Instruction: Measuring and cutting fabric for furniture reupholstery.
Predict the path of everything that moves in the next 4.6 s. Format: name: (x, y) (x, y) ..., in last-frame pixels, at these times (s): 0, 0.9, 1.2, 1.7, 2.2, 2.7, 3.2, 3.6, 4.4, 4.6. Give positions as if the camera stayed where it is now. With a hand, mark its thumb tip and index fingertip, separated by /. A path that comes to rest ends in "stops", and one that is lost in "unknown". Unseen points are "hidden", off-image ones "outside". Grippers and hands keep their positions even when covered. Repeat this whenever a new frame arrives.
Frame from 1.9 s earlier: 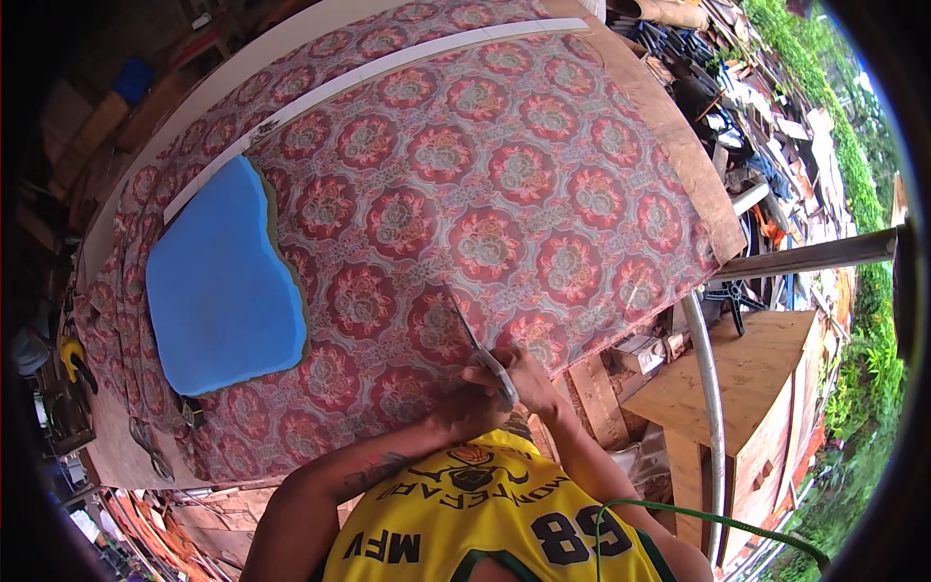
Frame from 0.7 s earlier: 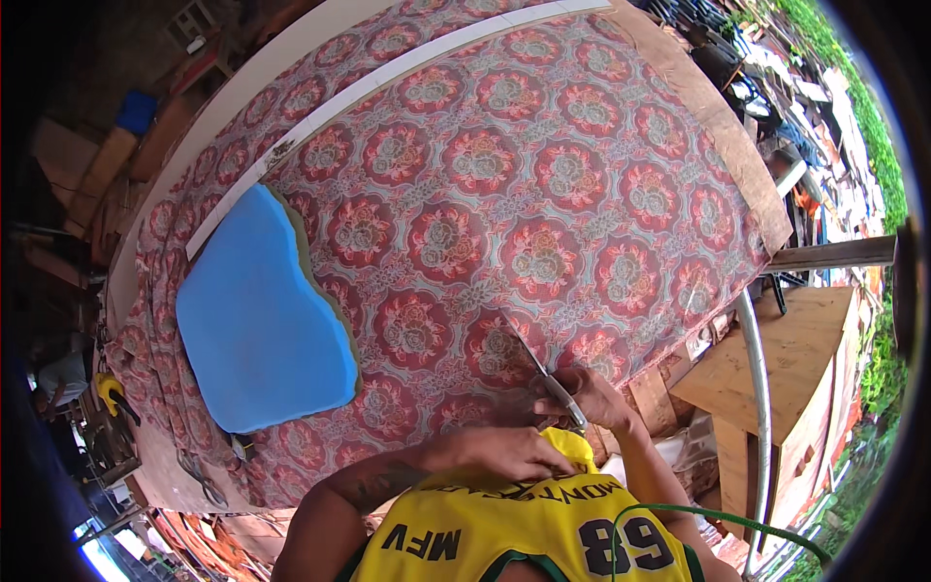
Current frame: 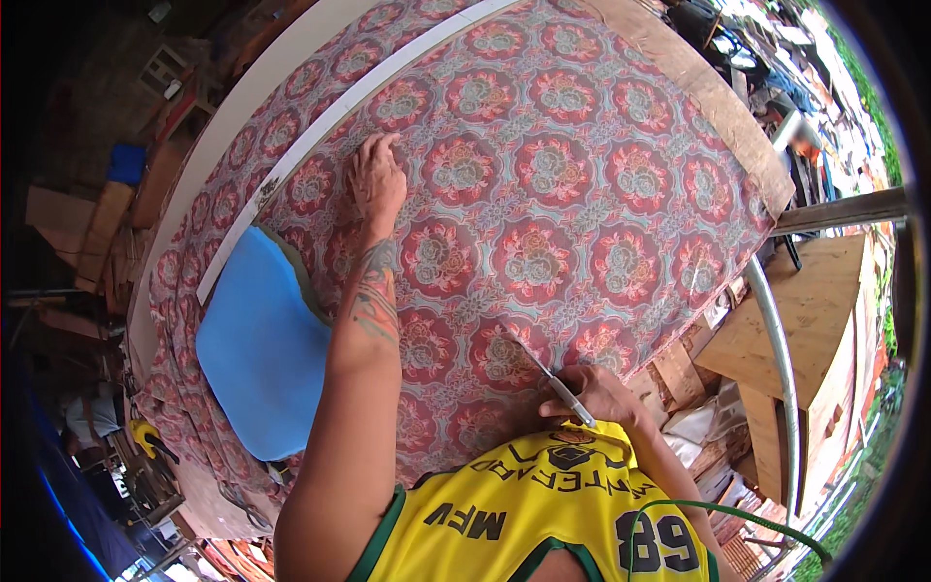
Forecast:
large grey-handled scissors: (554, 383) (540, 380) (557, 387) (497, 374) (508, 377) stops
left hand: (388, 152)/(393, 136) (421, 121)/(412, 100) unknown
right hand: (543, 411)/(552, 391) (536, 417)/(546, 397) (557, 433)/(572, 408) (515, 384)/(511, 360) (631, 344)/(657, 320) (665, 327)/(658, 327) (670, 335)/(662, 335) (655, 335)/(652, 338) (713, 301)/(702, 294) (707, 289)/(701, 288)

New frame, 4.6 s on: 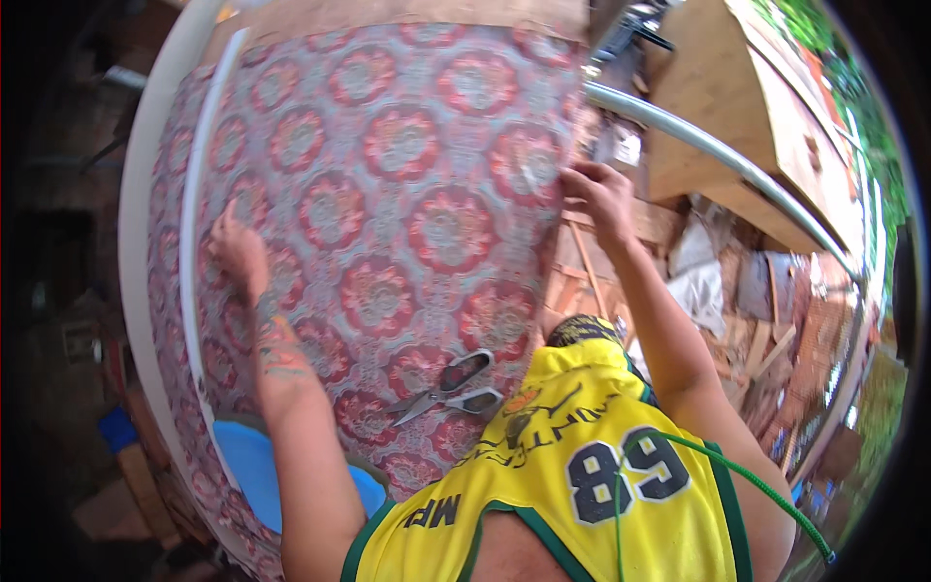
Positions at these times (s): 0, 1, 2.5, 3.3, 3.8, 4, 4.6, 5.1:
left hand: (237, 222)/(234, 201) (241, 219)/(240, 200) (240, 212)/(239, 194) (241, 212)/(237, 194) (240, 210)/(237, 192) (239, 214)/(236, 197) (235, 221)/(225, 204) (390, 428)/(376, 419)
right hand: (568, 168)/(566, 168) (577, 170)/(580, 169) (567, 185)/(579, 170) (561, 179)/(587, 166) (564, 178)/(588, 166) (557, 180)/(580, 167) (557, 178)/(580, 162) (556, 168)/(578, 153)

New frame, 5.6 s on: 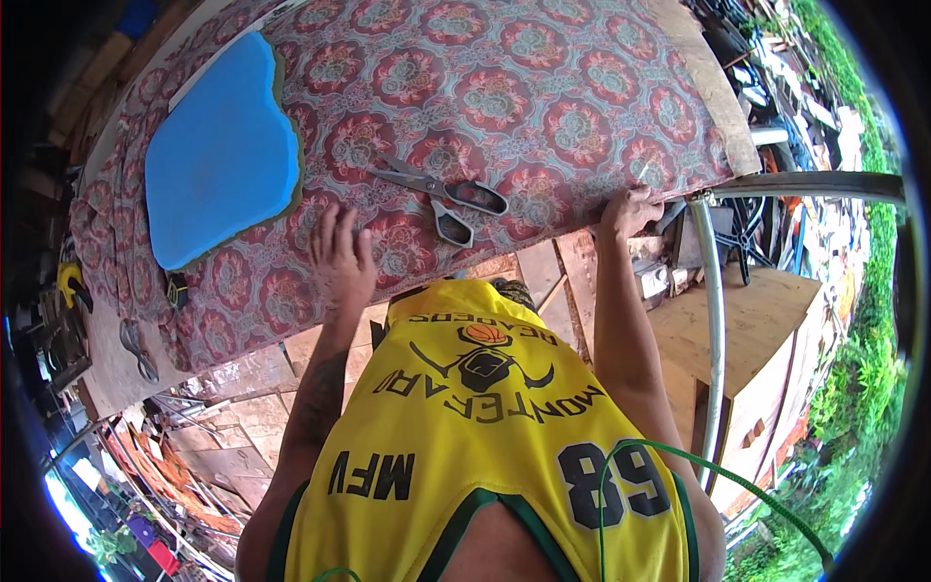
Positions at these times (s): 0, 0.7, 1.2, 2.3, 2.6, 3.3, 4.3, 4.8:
left hand: (365, 231)/(354, 209) (343, 236)/(327, 217) (472, 289)/(475, 300) (443, 324)/(446, 328) (441, 329)/(452, 333) (454, 309)/(476, 311) (425, 206)/(413, 209) (402, 210)/(381, 189)
right hand: (646, 183)/(662, 199) (652, 151)/(668, 148) (666, 155)/(681, 154) (658, 150)/(674, 148) (663, 150)/(679, 149) (659, 145)/(677, 143) (652, 166)/(672, 155) (711, 142)/(719, 136)

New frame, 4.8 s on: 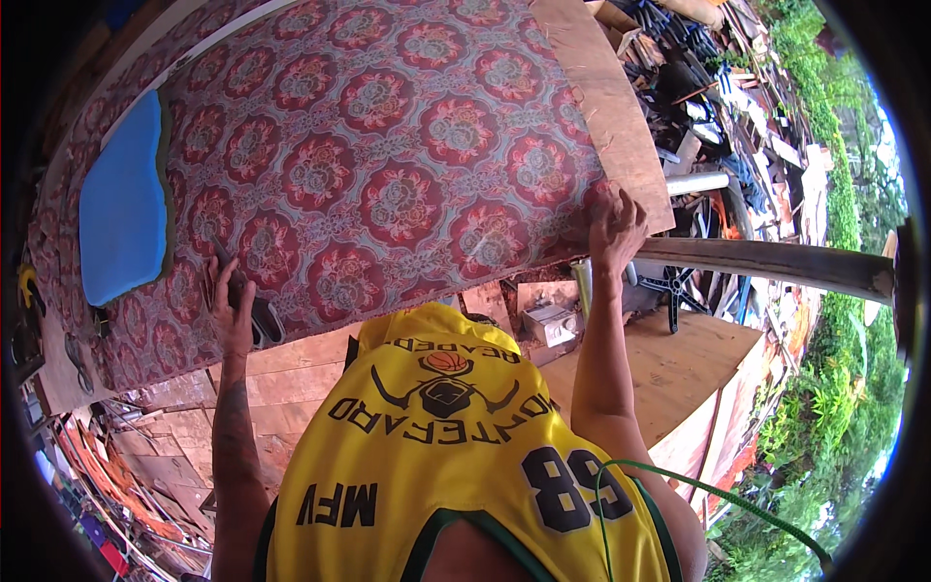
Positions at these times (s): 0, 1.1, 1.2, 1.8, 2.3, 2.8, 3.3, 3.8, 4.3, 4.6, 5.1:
left hand: (249, 283)/(235, 261) (216, 288)/(196, 269) stops
right hand: (608, 199)/(621, 190) (576, 190)/(596, 167) stops

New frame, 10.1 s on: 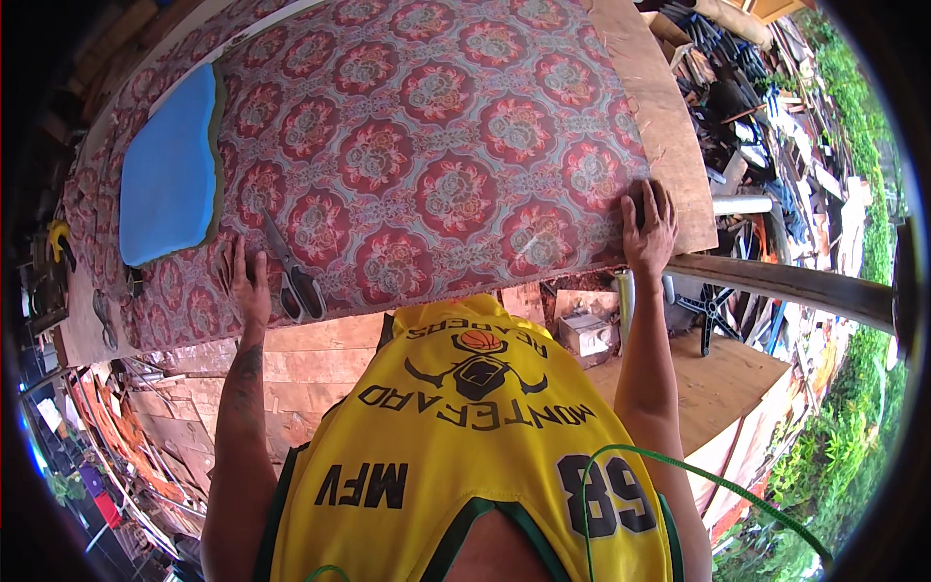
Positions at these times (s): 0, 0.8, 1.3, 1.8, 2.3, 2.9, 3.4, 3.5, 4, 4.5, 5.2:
large grey-handled scissors: (288, 265) (288, 265) (288, 265) (292, 262) (287, 261) (260, 228) (254, 249) stops
black and yellow tape measure: (134, 281) (134, 281) (134, 281) (134, 281) (134, 281) (134, 281) (134, 281) (134, 281) (134, 281) (136, 279) (321, 317)
left hand: (259, 255)/(240, 235) (281, 182)/(280, 171) (288, 270)/(251, 269) (300, 251)/(284, 253) (297, 254)/(285, 255) (275, 225)/(255, 216) (204, 346)/(196, 343) (212, 372)/(203, 371) (165, 289)/(141, 291) (148, 275)/(134, 275) (337, 287)/(357, 286)
right hand: (629, 199)/(648, 181) (631, 202)/(649, 183) (629, 204)/(648, 184) (627, 201)/(646, 182) (626, 200)/(645, 181) (638, 202)/(653, 184) (652, 192)/(665, 172) (653, 191)/(665, 172) (523, 222)/(538, 194) (399, 309)/(394, 292) (326, 343)/(352, 281)

